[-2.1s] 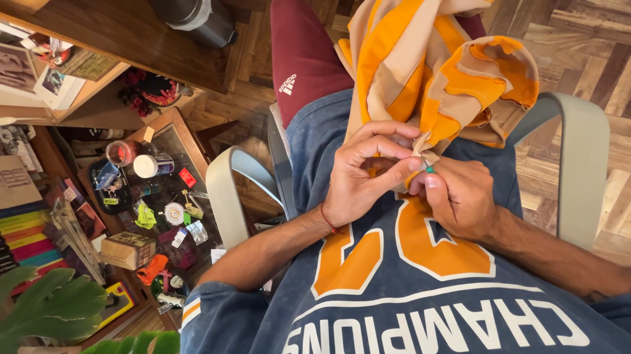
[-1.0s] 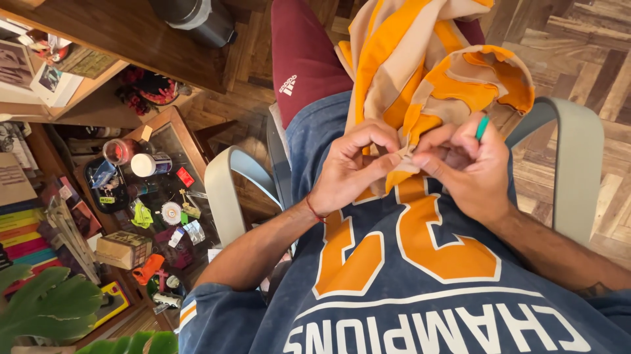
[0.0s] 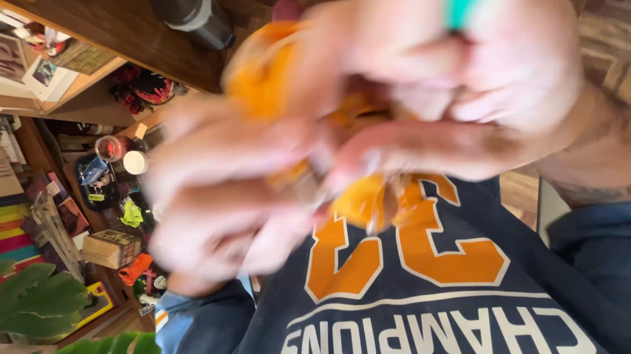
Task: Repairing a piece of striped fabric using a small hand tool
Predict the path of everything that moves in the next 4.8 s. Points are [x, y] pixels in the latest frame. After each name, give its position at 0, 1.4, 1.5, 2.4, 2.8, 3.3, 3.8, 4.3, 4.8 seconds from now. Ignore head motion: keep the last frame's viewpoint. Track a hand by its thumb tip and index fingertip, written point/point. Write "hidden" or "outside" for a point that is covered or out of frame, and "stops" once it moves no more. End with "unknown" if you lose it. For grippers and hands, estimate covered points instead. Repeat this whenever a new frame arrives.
orange and beige striped fabric: [306, 98] [274, 113] [272, 113] [277, 114] [285, 115] [285, 115] stops
green-handled seam ripper: [458, 12] [370, 170] [368, 170] [394, 148] [413, 112] [420, 121] [419, 142] [403, 142] [375, 167]
left hand: [311, 202]/[299, 195] [343, 158]/[337, 153] [342, 160]/[335, 153] [344, 160]/[340, 154] [348, 166]/[345, 166] [348, 155]/[345, 157] [349, 156]/[344, 162] [342, 154]/[348, 151] [342, 152]/[343, 149]
right hand: [358, 161]/[361, 34] [366, 172]/[372, 193] [365, 173]/[371, 194] [388, 153]/[389, 173] [369, 163]/[405, 145] [372, 161]/[410, 150] [368, 165]/[406, 162] [390, 155]/[395, 164] [373, 171]/[395, 190]

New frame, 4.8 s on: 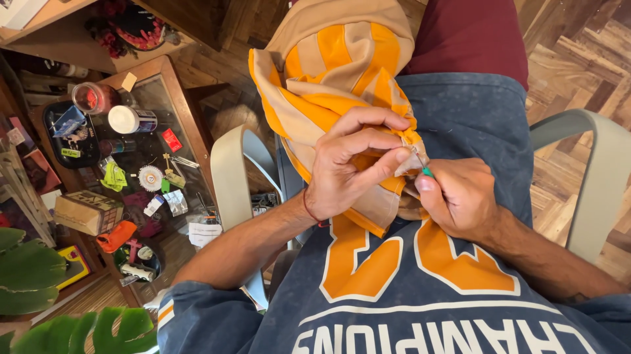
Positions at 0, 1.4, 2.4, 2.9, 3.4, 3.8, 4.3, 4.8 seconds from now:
green-handled seam ripper: [426, 170] [470, 115] [482, 147] [434, 181] [432, 174] [430, 167] [430, 162] [494, 127]
left hand: [403, 152]/[405, 149] [416, 159]/[415, 158] [415, 163]/[414, 162] [411, 163]/[412, 158] [416, 165]/[413, 161] [419, 164]/[419, 161] [412, 159]/[411, 155] [408, 160]/[404, 170]
right hand: [427, 175]/[442, 198] [423, 152]/[466, 157] [445, 159]/[464, 175] [431, 180]/[437, 193] [429, 173]/[434, 190] [434, 173]/[438, 188] [433, 166]/[441, 186] [428, 152]/[480, 154]

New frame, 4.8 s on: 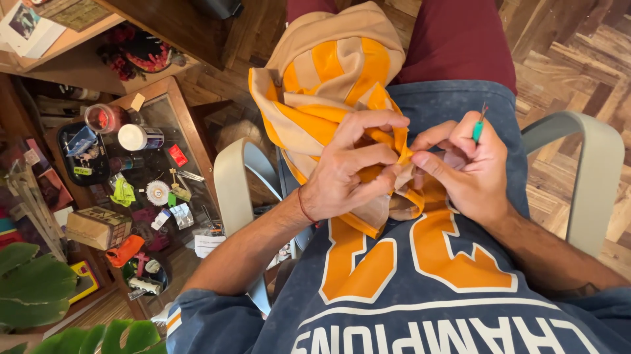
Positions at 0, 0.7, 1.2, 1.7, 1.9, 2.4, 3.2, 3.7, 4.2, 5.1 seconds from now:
green-handled seam ripper: [478, 128] [459, 148] [480, 139] [419, 172] [419, 169] [423, 162] [467, 116] [467, 144] [460, 150] [423, 166]
left hand: [397, 162]/[395, 171] [405, 158]/[396, 157] [405, 158]/[404, 151] [406, 155]/[402, 147] [406, 156]/[403, 148] [413, 161]/[409, 151] [400, 159]/[394, 155] [398, 165]/[391, 156] [402, 159]/[399, 150] [413, 168]/[408, 156]
right hand: [418, 155]/[466, 154] [410, 162]/[451, 168] [431, 155]/[460, 163] [418, 173]/[426, 195] [420, 170]/[429, 193] [422, 163]/[421, 186] [415, 151]/[460, 149] [406, 162]/[458, 171] [457, 155]/[447, 180] [424, 167]/[422, 193]

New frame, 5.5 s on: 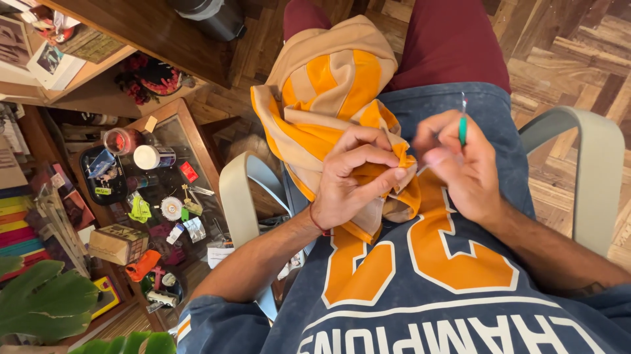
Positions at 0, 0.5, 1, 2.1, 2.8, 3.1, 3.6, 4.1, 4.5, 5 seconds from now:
orange and beige striped fabric: [330, 112] [331, 111] [329, 114] [348, 108] [349, 108] [347, 110] [346, 109] [350, 108] stops
green-handled seam ripper: [462, 126] [465, 120] [471, 221] [484, 128] [494, 104] [505, 99] [438, 167] [439, 166] [440, 165] [440, 158]
left hand: [405, 171]/[399, 163] [398, 174]/[392, 167] [389, 161]/[396, 155] [407, 137]/[413, 141] [415, 151]/[410, 142] [413, 152]/[413, 146] [415, 154]/[412, 144] [415, 158]/[411, 148] [422, 157]/[420, 147] [427, 160]/[425, 149]
right hand: [430, 147]/[452, 162] [411, 154]/[453, 152] [409, 191]/[454, 214] [419, 138]/[473, 146] [425, 138]/[472, 131] [427, 137]/[478, 123] [435, 168]/[456, 189] [436, 168]/[455, 188] [439, 166]/[444, 183] [442, 159]/[440, 178]

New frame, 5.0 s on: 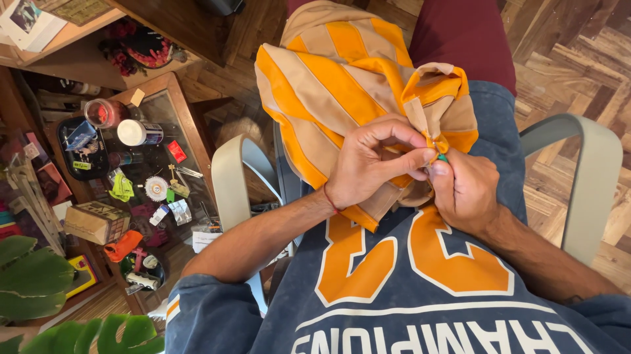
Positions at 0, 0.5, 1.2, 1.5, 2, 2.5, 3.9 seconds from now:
green-handled seam ripper: [442, 157] [460, 142] [492, 107] [495, 109] [494, 122] [492, 122] [451, 175]
left hand: [431, 159]/[430, 147] [427, 156]/[426, 145] [422, 149]/[419, 141] [417, 151]/[414, 148] [422, 153]/[427, 148] [428, 151]/[433, 147] [422, 153]/[422, 146]
right hand: [444, 158]/[439, 178] [476, 140]/[458, 163] [441, 142]/[478, 132] [443, 143]/[476, 135] [444, 149]/[483, 144] [465, 127]/[478, 143] [445, 162]/[438, 183]

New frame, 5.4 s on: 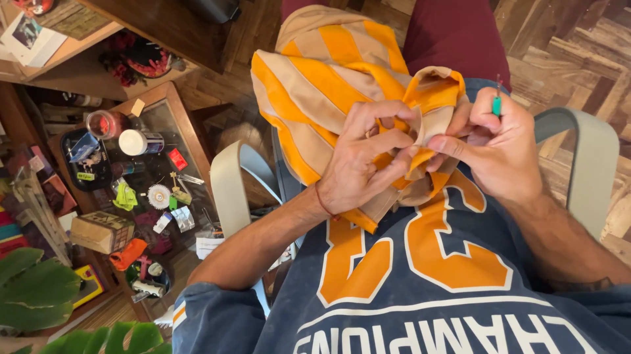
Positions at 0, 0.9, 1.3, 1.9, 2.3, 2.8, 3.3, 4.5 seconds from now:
orange and beige striped fabric: [351, 96] [355, 96] [362, 97] [367, 98] [370, 97] [366, 98] [361, 93] [371, 98]
green-handled seam ripper: [497, 102] [477, 107] [455, 169] [427, 179] [421, 176] [469, 153] [487, 111] [434, 175]
left hand: [416, 148]/[412, 153] [418, 184]/[425, 181] [412, 170]/[419, 162] [414, 164]/[413, 163] [419, 170]/[417, 172] [413, 163]/[416, 160] [403, 153]/[393, 159] [424, 162]/[424, 159]
right hand: [434, 142]/[488, 132] [442, 154]/[469, 140] [445, 173]/[425, 189] [422, 177]/[418, 198] [421, 178]/[417, 198] [461, 159]/[454, 183] [429, 147]/[476, 147] [431, 178]/[422, 197]

